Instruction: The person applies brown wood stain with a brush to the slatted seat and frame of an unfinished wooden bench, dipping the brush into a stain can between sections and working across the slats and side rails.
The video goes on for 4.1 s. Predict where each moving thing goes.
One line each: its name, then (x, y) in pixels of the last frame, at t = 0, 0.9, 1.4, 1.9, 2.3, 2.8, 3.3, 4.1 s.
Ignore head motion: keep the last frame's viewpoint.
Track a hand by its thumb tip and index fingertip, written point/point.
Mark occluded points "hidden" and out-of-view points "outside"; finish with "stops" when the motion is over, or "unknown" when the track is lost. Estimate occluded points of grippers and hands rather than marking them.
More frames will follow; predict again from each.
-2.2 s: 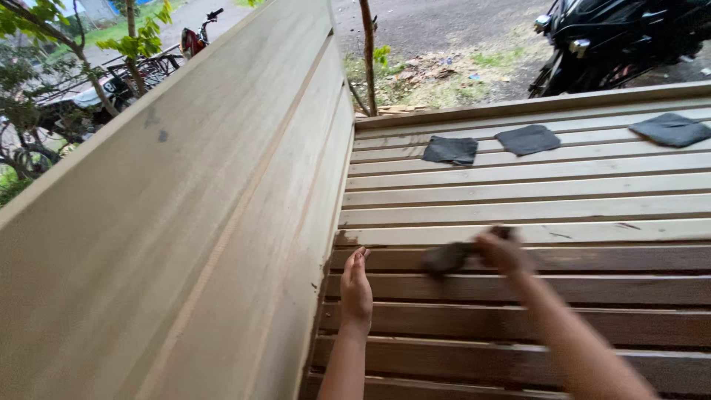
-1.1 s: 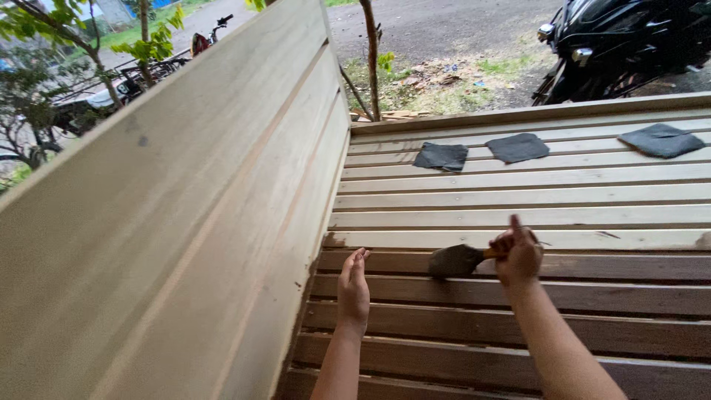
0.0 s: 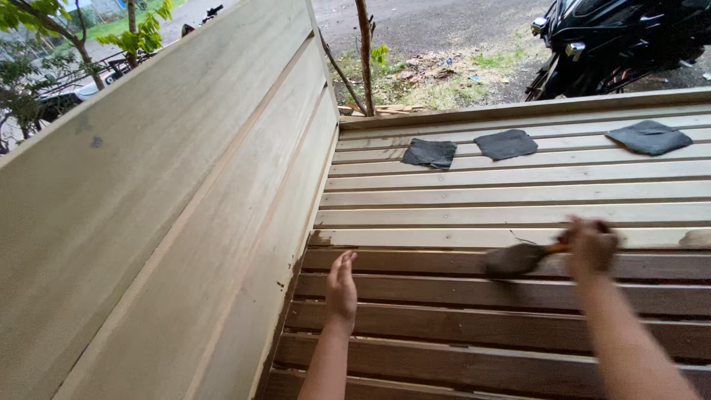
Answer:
wooden-handled paintbrush: (529, 256) (320, 260) (496, 263) (599, 275) (531, 266) (582, 266) (587, 269) (402, 270)
left hand: (342, 257)/(351, 251) (289, 279)/(302, 270) (381, 276)/(385, 267) (430, 293)/(427, 282) (407, 273)/(408, 264) (419, 277)/(421, 268) (450, 270)/(451, 264) (366, 282)/(369, 273)
right hand: (564, 214)/(565, 220) (332, 226)/(337, 236) (509, 223)/(516, 232) (679, 220)/(656, 249) (572, 216)/(567, 229) (617, 207)/(608, 219) (628, 225)/(625, 235) (415, 238)/(417, 250)

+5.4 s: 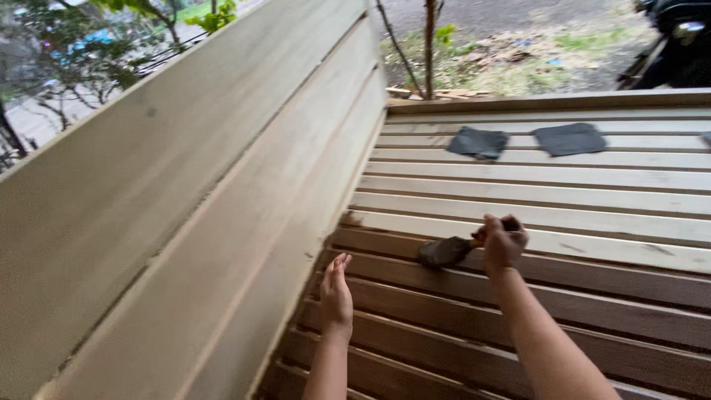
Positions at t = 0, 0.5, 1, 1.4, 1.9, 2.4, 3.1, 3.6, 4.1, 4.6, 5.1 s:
wooden-handled paintbrush: (457, 248) (357, 237) (363, 243) (470, 254) outside (650, 305) outside (433, 261) (347, 254) (481, 285) outside
left hand: (335, 262)/(343, 254) (303, 266)/(314, 257) (318, 263)/(330, 255) (362, 265)/(372, 255) (497, 275)/(494, 261) (458, 279)/(457, 265) (466, 270)/(463, 258) (333, 285)/(336, 275) (283, 296)/(292, 285) (374, 303)/(376, 288) (512, 321)/(498, 296)
right hand: (489, 210)/(493, 220) (374, 211)/(372, 218) (380, 245)/(393, 254) (484, 265)/(484, 261) outside (688, 311)/(681, 305) outside (452, 257)/(451, 255) (361, 261)/(353, 249) (506, 291)/(498, 283) outside

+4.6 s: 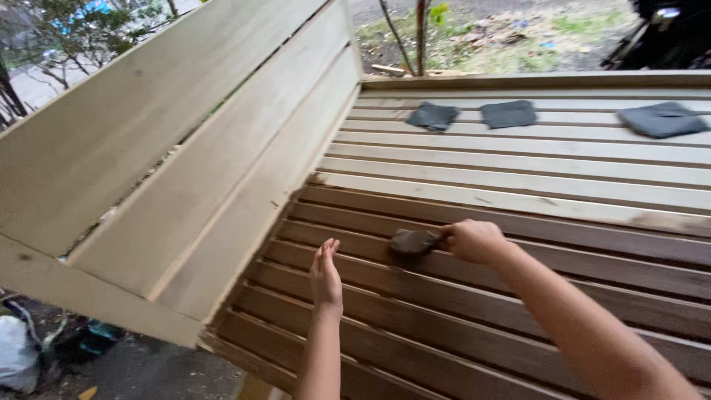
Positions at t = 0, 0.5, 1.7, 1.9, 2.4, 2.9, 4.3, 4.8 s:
wooden-handled paintbrush: (422, 240) (651, 285) (312, 231) (298, 230) (400, 253) (620, 291) (303, 252) (306, 254)
left hand: (322, 245)/(330, 237) (417, 252)/(418, 239) (244, 270)/(253, 264) (246, 269)/(255, 262) (301, 264)/(306, 255) (403, 279)/(398, 261) (240, 285)/(250, 277) (247, 282)/(259, 274)
right hand: (441, 244)/(437, 239) (688, 288)/(681, 281) (325, 229)/(331, 230) (311, 234)/(318, 236) (419, 255)/(416, 255) (648, 296)/(652, 295) (320, 253)/(325, 256) (326, 258)/(326, 255)

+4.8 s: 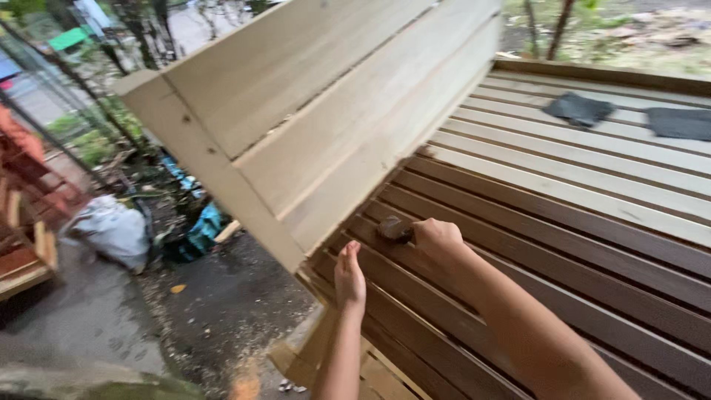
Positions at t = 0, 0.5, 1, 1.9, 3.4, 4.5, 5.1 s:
wooden-handled paintbrush: (401, 230) (593, 323) outside (446, 283) (413, 192) (351, 256) (387, 217)
left hand: (347, 240)/(354, 236) (464, 268)/(462, 254) (571, 357)/(552, 325) (341, 273)/(347, 265) (323, 247)/(328, 239) (303, 247)/(309, 236) (303, 251)/(310, 241)
right hand: (421, 240)/(421, 237) (625, 336)/(615, 329) outside (468, 291)/(465, 283) (424, 199)/(426, 195) (370, 258)/(375, 258) (402, 228)/(403, 232)

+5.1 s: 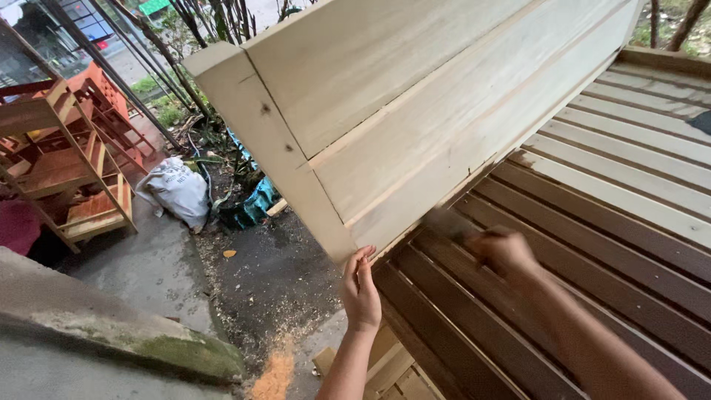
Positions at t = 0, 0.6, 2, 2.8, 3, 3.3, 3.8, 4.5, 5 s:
wooden-handled paintbrush: (458, 229) (426, 250) (421, 244) (497, 176) (450, 224) (497, 181) (485, 196) (518, 169) (530, 155)
left hand: (362, 260)/(371, 249) (362, 258)/(371, 248) (367, 245)/(377, 235) (388, 230)/(396, 220) (404, 223)/(410, 213) (401, 222)/(407, 212) (436, 222)/(434, 205) (434, 232)/(429, 198) (423, 227)/(414, 193)
right hand: (475, 245)/(474, 249) (440, 266)/(438, 266) (439, 253)/(436, 261) (521, 179)/(512, 179) (472, 227)/(465, 227) (500, 187)/(502, 197) (499, 200)/(490, 197) (517, 178)/(521, 191) (539, 164)/(540, 172)

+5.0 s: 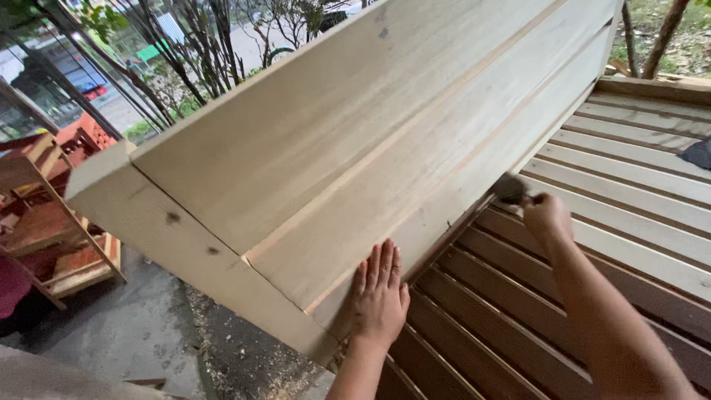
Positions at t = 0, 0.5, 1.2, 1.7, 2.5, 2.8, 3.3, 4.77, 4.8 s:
wooden-handled paintbrush: (515, 192) (531, 208) (508, 202) (502, 228) (414, 334) (463, 264) (408, 315) (431, 287) (412, 299)
left hand: (406, 282)/(394, 246) (408, 286)/(396, 248) (408, 288)/(396, 247) (410, 283)/(398, 244) (392, 276)/(400, 243) (366, 297)/(374, 263) (342, 321)/(348, 285) (341, 325)/(341, 287) (341, 324)/(342, 287)
right hand: (526, 202)/(529, 210) (531, 223)/(538, 224) (518, 216)/(512, 214) (524, 234)/(522, 230) (449, 339)/(439, 328) (492, 271)/(491, 269) (433, 312)/(431, 307) (458, 288)/(447, 282) (449, 303)/(437, 292)

